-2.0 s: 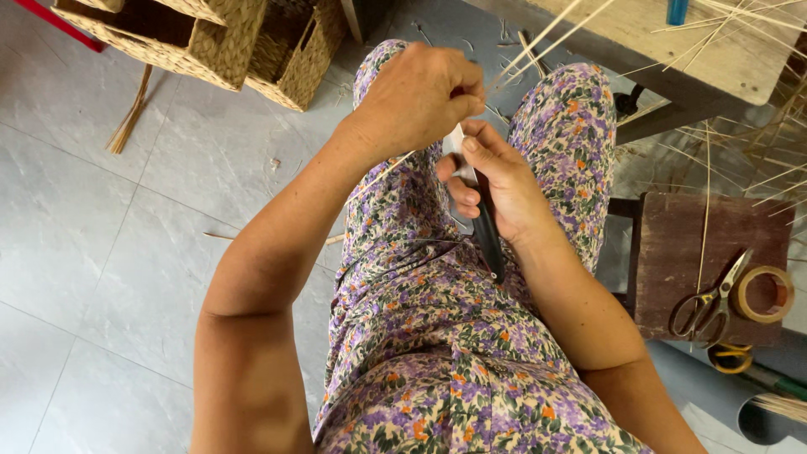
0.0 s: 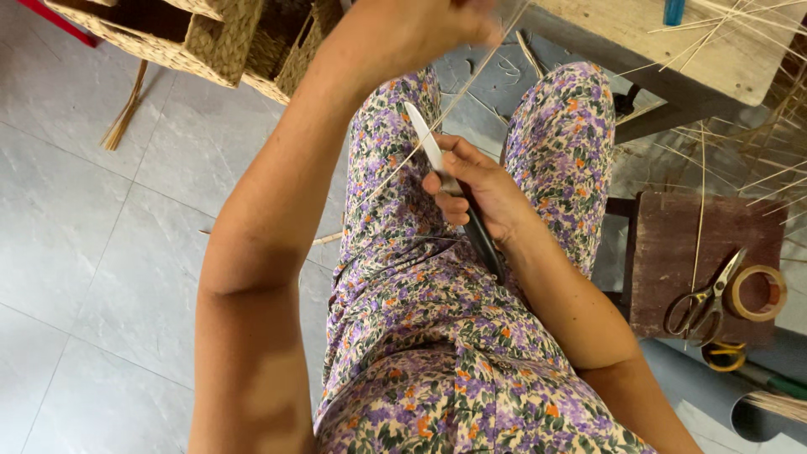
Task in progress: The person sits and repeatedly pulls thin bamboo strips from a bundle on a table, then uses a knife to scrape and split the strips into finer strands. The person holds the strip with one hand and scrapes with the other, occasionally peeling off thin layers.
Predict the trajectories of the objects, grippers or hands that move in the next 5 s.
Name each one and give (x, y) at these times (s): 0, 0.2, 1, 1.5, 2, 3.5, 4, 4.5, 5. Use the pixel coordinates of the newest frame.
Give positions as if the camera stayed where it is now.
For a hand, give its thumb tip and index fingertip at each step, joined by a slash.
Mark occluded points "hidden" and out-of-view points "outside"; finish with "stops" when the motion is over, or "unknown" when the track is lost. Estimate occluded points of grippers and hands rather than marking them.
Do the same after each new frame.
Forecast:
black-handled knife: (456, 193) (458, 191) (451, 194) (475, 235) (476, 173) outside (630, 5) (623, 8) (716, 38)
thin bamboo strip: (464, 91) (463, 96) (481, 71) (434, 35) (458, 114) outside outside outside (702, 13)
left hand: (475, 55)/(459, 37) (451, 110)/(445, 100) (477, 83)/(470, 79) (426, 69)/(418, 78) (393, 197)/(393, 206) (479, 97)/(489, 73) (495, 73)/(501, 69) (528, 30)/(527, 15) outside
right hand: (445, 157)/(430, 142) (452, 152)/(434, 137) (438, 159)/(423, 148) (444, 217)/(428, 201) (451, 177)/(448, 126) outside outside outside outside/(708, 14)

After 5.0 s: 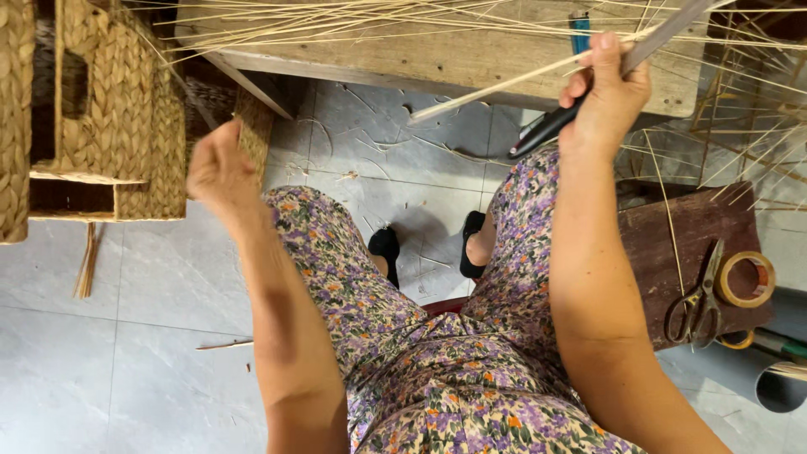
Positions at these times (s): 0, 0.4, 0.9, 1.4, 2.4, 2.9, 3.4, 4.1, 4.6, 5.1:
black-handled knife: (610, 73) (527, 84) (499, 78) (584, 14) outside outside outside (537, 31) (518, 116) (504, 169)
thin bamboo strip: (590, 53) (504, 65) (475, 52) outside hidden hidden hidden hidden hidden hidden
thin bamboo strip: hidden hidden hidden hidden hidden outside outside (464, 23) (436, 131) (408, 239)
left hand: (232, 125)/(236, 123) (328, 139)/(329, 130) (272, 103)/(298, 99) outside (368, 31)/(375, 21) (361, 26)/(369, 20) (359, 11)/outside (230, 122)/(232, 86) unknown
right hand: (605, 34)/(597, 52) (510, 53)/(513, 66) (483, 49)/(475, 57) outside outside outside outside outside (513, 89)/(477, 87) (524, 140)/(466, 128)

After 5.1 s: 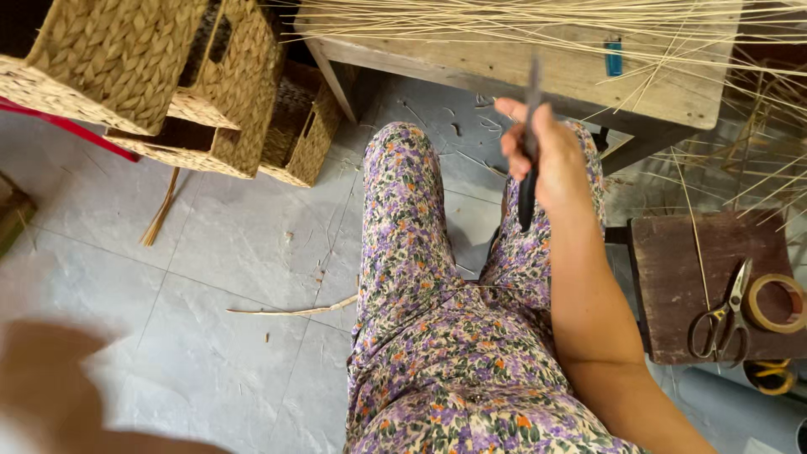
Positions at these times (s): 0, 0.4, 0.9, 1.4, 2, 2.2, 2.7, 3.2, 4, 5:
black-handled knife: (530, 139) (510, 225) (502, 247) (511, 243) (510, 247) (507, 246) (500, 245) (494, 239) (478, 247) (482, 236)
thin bamboo strip: (438, 179) (406, 249) (392, 295) (440, 237) (445, 235) (446, 232) (448, 232) (443, 231) (408, 256) (432, 214)
left hand: (112, 323)/(144, 306) (416, 243)/(432, 212) (448, 230)/(449, 207) (474, 217)/(480, 183) (475, 216)/(481, 185) (476, 213)/(481, 184) (463, 209)/(480, 177) (472, 199)/(472, 184) (448, 189)/(440, 155) (469, 163)/(456, 144)
right hand: (548, 106)/(501, 105) (527, 224)/(502, 145) (490, 222)/(466, 178) (533, 225)/(499, 174) (529, 230)/(499, 178) (526, 231)/(498, 181) (515, 231)/(497, 184) (508, 217)/(491, 185) (480, 204)/(458, 187) (481, 185)/(464, 177)

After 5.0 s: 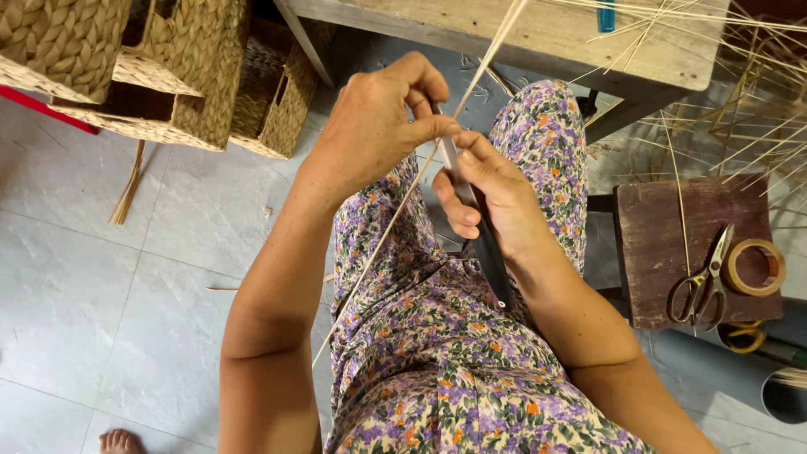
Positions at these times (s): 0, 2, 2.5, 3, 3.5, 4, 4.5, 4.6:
black-handled knife: (469, 204) (452, 236) (504, 176) (499, 156) (684, 168) (717, 128) (664, 76) (618, 95)
thin bamboo strip: (416, 183) (407, 79) (441, 81) (491, 105) (434, 126) (434, 130) (444, 133) (449, 140)
split-off bamboo strand: hidden hidden (449, 56) (511, 71) (685, 114) hidden hidden hidden
left hand: (454, 126)/(440, 105) (403, 12)/(397, 21) (443, 93)/(441, 103) (472, 155)/(465, 154) (432, 139)/(429, 139) (430, 144)/(429, 143) (439, 148)/(442, 146) (448, 147)/(451, 145)
right hand: (467, 150)/(449, 142) (434, 192)/(414, 181) (484, 160)/(471, 149) (472, 132)/(480, 131) (665, 143)/(670, 135) (700, 100)/(696, 99) (641, 50)/(636, 41) (592, 78)/(580, 72)

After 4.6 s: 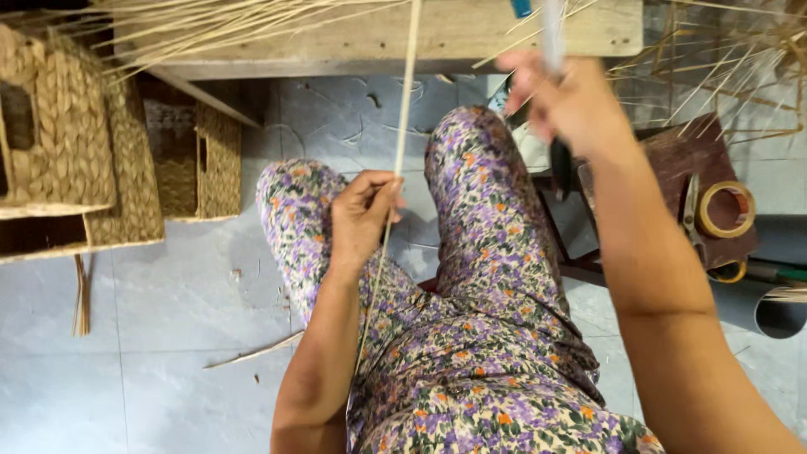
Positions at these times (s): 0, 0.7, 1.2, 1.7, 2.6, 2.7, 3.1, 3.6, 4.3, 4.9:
black-handled knife: (556, 88) (601, 108) (500, 182) (605, 149) (514, 239) (511, 246) (490, 296) (481, 311) (482, 310) (473, 306)
thin bamboo strip: (397, 174) (391, 207) (359, 233) (416, 214) (419, 306) (403, 298) (399, 334) (401, 336) (399, 323) (393, 317)
left hand: (398, 182)/(400, 178) (293, 285)/(300, 275) (348, 247)/(351, 236) (259, 315)/(255, 312) (451, 275)/(455, 230) (435, 266)/(438, 223) (432, 270)/(434, 231) (433, 275)/(432, 242) (428, 267)/(435, 244) (425, 255)/(428, 237)
right hand: (525, 77)/(511, 71) (607, 47)/(592, 65) (479, 167)/(453, 159) (578, 122)/(566, 118) (475, 232)/(453, 233) (527, 239)/(450, 198) (514, 291)/(468, 207) (499, 299)/(459, 229) (500, 299)/(463, 227) (489, 291)/(456, 222)

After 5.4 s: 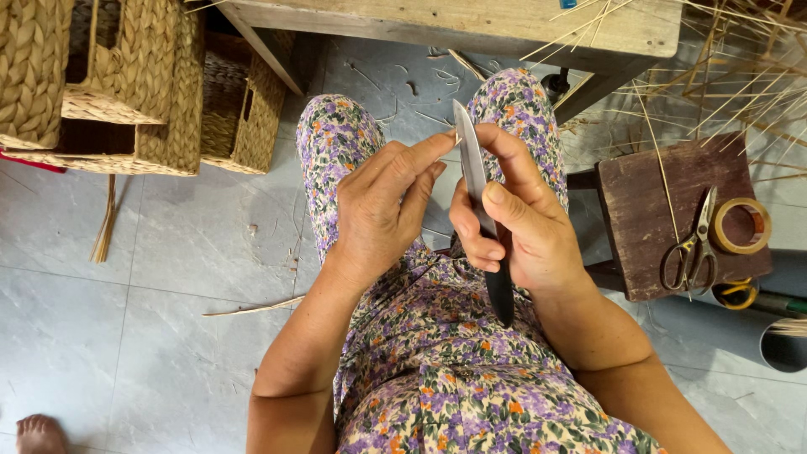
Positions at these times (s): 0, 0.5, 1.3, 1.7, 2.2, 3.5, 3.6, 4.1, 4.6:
black-handled knife: (483, 214) (486, 215) (484, 209) (483, 204) (488, 211) (468, 209) (468, 212) (489, 198) (478, 201)
thin bamboo strip: (403, 214) (402, 212) (400, 211) (397, 208) (396, 211) (378, 226) (378, 226) (378, 194) (344, 223)
left hand: (438, 165)/(448, 133) (433, 157)/(445, 131) (439, 154)/(443, 133) (437, 151)/(442, 133) (441, 144)/(441, 132) (430, 144)/(420, 139) (430, 143)/(423, 137) (412, 131)/(409, 129) (434, 140)/(428, 131)
right hand: (496, 186)/(470, 129) (499, 185)/(469, 127) (500, 179)/(467, 127) (497, 178)/(466, 124) (503, 166)/(458, 130) (480, 181)/(442, 140) (479, 179)/(442, 138) (506, 157)/(471, 118) (490, 166)/(461, 114)

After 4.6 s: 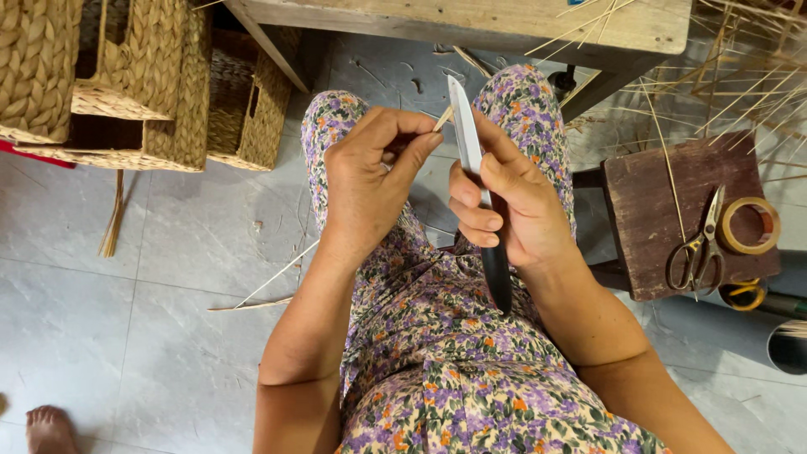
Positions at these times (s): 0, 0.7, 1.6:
black-handled knife: (479, 195) (469, 209) (433, 226)
thin bamboo strip: (345, 217) (351, 206) (441, 108)
right hand: (491, 160)/(463, 108) (472, 175)/(444, 128) (415, 192)/(389, 165)

